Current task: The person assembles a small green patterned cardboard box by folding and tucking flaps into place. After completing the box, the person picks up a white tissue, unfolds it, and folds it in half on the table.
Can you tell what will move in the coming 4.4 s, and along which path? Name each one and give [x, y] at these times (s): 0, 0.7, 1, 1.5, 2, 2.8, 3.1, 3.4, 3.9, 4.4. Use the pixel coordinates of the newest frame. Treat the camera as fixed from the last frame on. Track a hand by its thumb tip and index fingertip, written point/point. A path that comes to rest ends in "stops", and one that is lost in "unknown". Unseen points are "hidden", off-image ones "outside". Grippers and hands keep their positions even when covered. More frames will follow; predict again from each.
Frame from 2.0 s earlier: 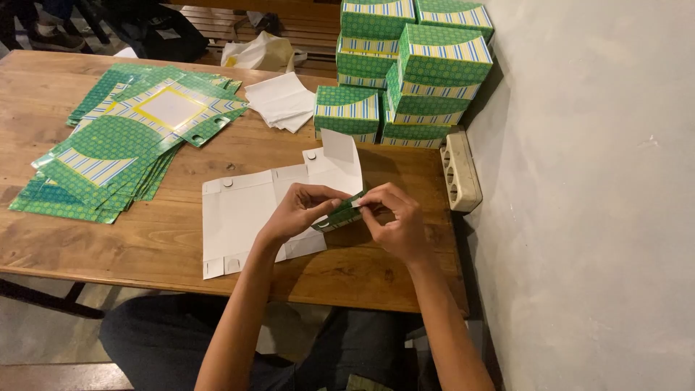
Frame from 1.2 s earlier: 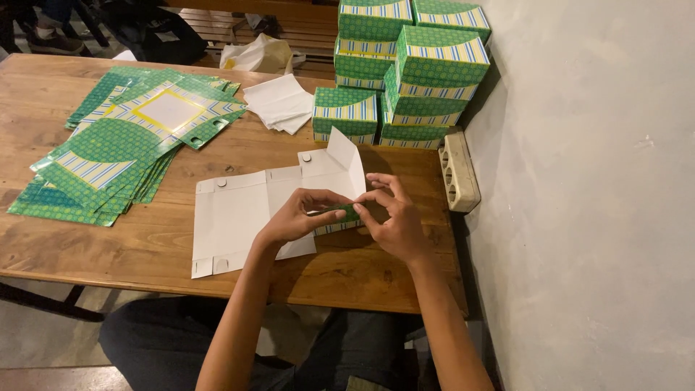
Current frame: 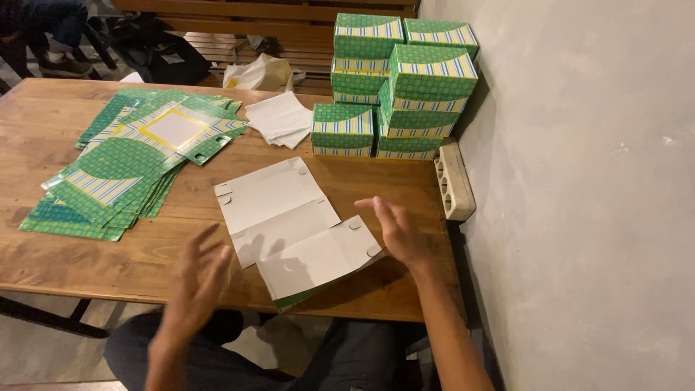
green patterned cardboard box with white interior: [299, 232] [304, 241] [327, 240] [336, 211] [340, 195] [350, 180] [354, 180] [356, 188] stops
left hand: [227, 255]/[218, 226] [249, 287]/[258, 251] [265, 208]/[275, 196] [267, 163]/[277, 156] [273, 201]/[285, 189] [289, 191]/[286, 190] [277, 176]/[275, 178] [289, 192]/[297, 177] [286, 190]/[289, 184] [283, 190]/[292, 185]
right hand: [378, 200]/[355, 206] [345, 299]/[324, 294] [289, 326]/[284, 299] [291, 284]/[286, 236] [298, 207]/[298, 214] [319, 187]/[315, 184] [331, 189]/[328, 187] [308, 201]/[301, 191] [303, 200]/[297, 194] [301, 203]/[301, 201]

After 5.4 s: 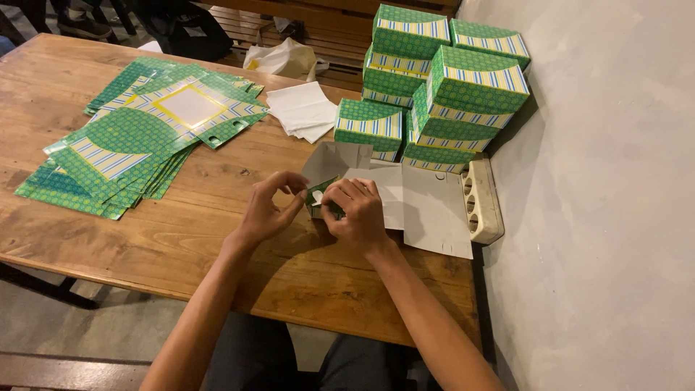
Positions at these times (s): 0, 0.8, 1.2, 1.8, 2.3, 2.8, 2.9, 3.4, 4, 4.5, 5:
left hand: [306, 191]/[310, 185] [308, 190]/[311, 190] [308, 191]/[310, 190] [306, 189]/[310, 187] [306, 191]/[310, 188] [309, 196]/[315, 193] [310, 194]/[311, 189] [310, 199]/[312, 198] [314, 206]/[306, 202] [317, 207]/[309, 213] [312, 215]/[315, 213]
right hand: [321, 200]/[322, 201] [322, 201]/[321, 204] [322, 203]/[320, 204] [321, 201]/[320, 203] [318, 202]/[319, 207] [320, 201]/[321, 204] [319, 200]/[321, 203] [319, 206]/[322, 207] [316, 216]/[320, 196] [320, 218]/[326, 216] [320, 216]/[320, 214]

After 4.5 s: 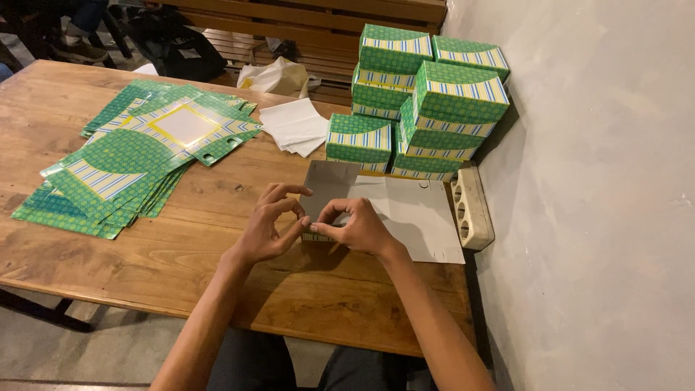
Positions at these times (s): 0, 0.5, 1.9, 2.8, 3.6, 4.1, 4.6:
green patterned cardboard box with white interior: [375, 213] [376, 212] [353, 200] [349, 208] stops
left hand: [309, 219]/[301, 225] [304, 226]/[307, 225] [329, 228]/[324, 219] [333, 230]/[337, 226] [334, 228]/[338, 225] [334, 230]/[334, 224] [333, 226]/[333, 217]
right hand: [313, 230]/[318, 227] [312, 227]/[312, 225] [357, 214]/[355, 201] [346, 214]/[344, 204] [338, 216]/[336, 207] [335, 219]/[334, 209] [341, 203]/[340, 207]

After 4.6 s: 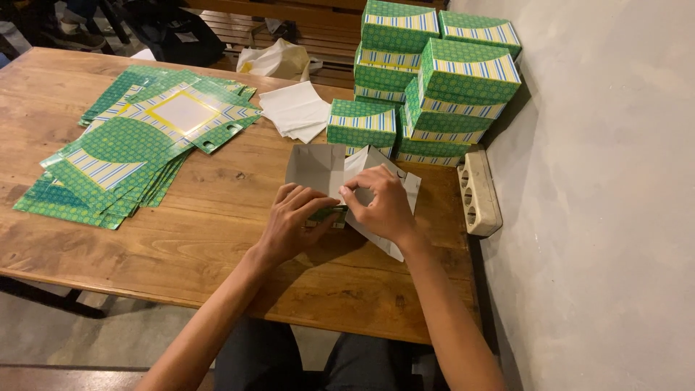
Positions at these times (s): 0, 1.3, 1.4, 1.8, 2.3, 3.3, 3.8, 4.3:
green patterned cardboard box with white interior: [349, 195] [342, 222] [345, 223] [321, 230] [315, 234] [334, 190] [337, 189] [339, 175]
left hand: [336, 215]/[335, 205] [301, 197]/[293, 172] [309, 207]/[307, 180] [284, 184]/[270, 174] [262, 162]/[267, 160] [326, 237]/[333, 223] [308, 209]/[309, 202] [339, 195]/[345, 193]
right hand: [343, 191]/[342, 195] [375, 169]/[363, 166] [370, 176]/[361, 180] [369, 199]/[365, 216] [377, 211]/[370, 206] [355, 219]/[352, 214] [371, 202]/[370, 202] [349, 212]/[349, 201]

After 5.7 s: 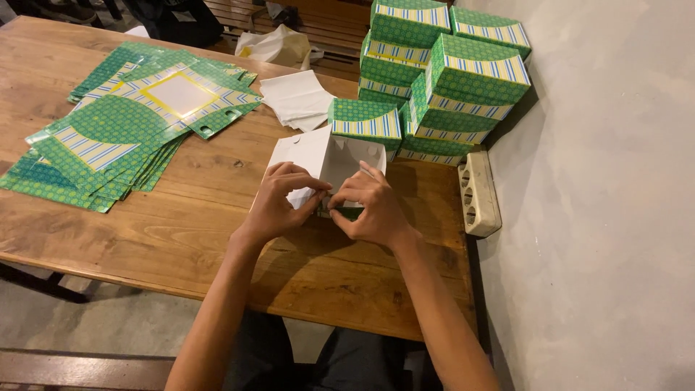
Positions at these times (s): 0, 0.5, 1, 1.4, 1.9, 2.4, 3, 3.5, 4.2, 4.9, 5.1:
green patterned cardboard box with white interior: [329, 174] [329, 174] [332, 172] [329, 176] [329, 177] [334, 179] [333, 214] [339, 205] [342, 198] [358, 159] [363, 156]
left hand: [322, 198]/[327, 192] [324, 198]/[328, 191] [328, 213]/[331, 175] [325, 214]/[334, 179] [325, 213]/[336, 182] [330, 215]/[333, 202] [306, 210]/[308, 217] [321, 203]/[317, 214] [315, 182]/[320, 183] [347, 216]/[306, 142] [354, 238]/[308, 142]
right hand: [330, 213]/[332, 209] [329, 212]/[330, 206] [336, 207]/[339, 194] [331, 210]/[336, 197] [336, 207]/[335, 199] [386, 158]/[384, 154] [359, 178]/[357, 193] [371, 181]/[367, 169] [370, 174]/[380, 157] [402, 165]/[408, 164] [408, 165]/[415, 168]

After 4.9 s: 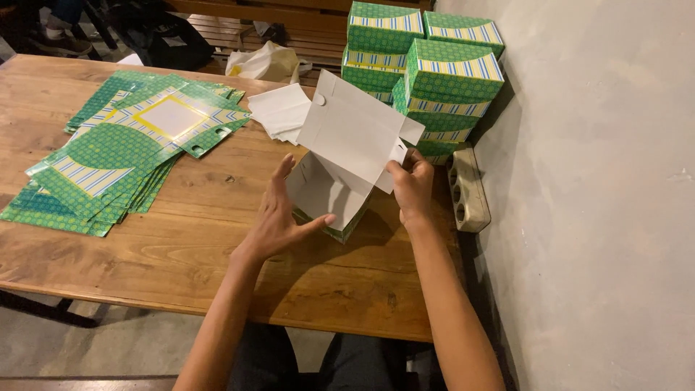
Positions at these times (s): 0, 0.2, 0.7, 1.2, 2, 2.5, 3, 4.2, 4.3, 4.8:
green patterned cardboard box with white interior: [343, 165] [348, 162] [348, 158] [317, 177] [306, 177] [336, 184] [337, 201] [324, 203] [324, 199] [342, 177]
left hand: [334, 222]/[289, 153] [343, 242]/[291, 153] [348, 245]/[284, 157] [339, 220]/[264, 145] [332, 216]/[285, 150] [274, 171]/[252, 146] [266, 168]/[279, 156] [279, 170]/[281, 164] [279, 170]/[274, 155] [298, 186]/[298, 183]
right hand: [386, 167]/[392, 167] [392, 167]/[400, 170] [387, 168]/[394, 172] [355, 178]/[370, 184] [348, 199]/[322, 172] [378, 159]/[371, 185] [381, 150]/[367, 162] [336, 180]/[347, 151] [364, 163]/[359, 167] [380, 161]/[371, 155]

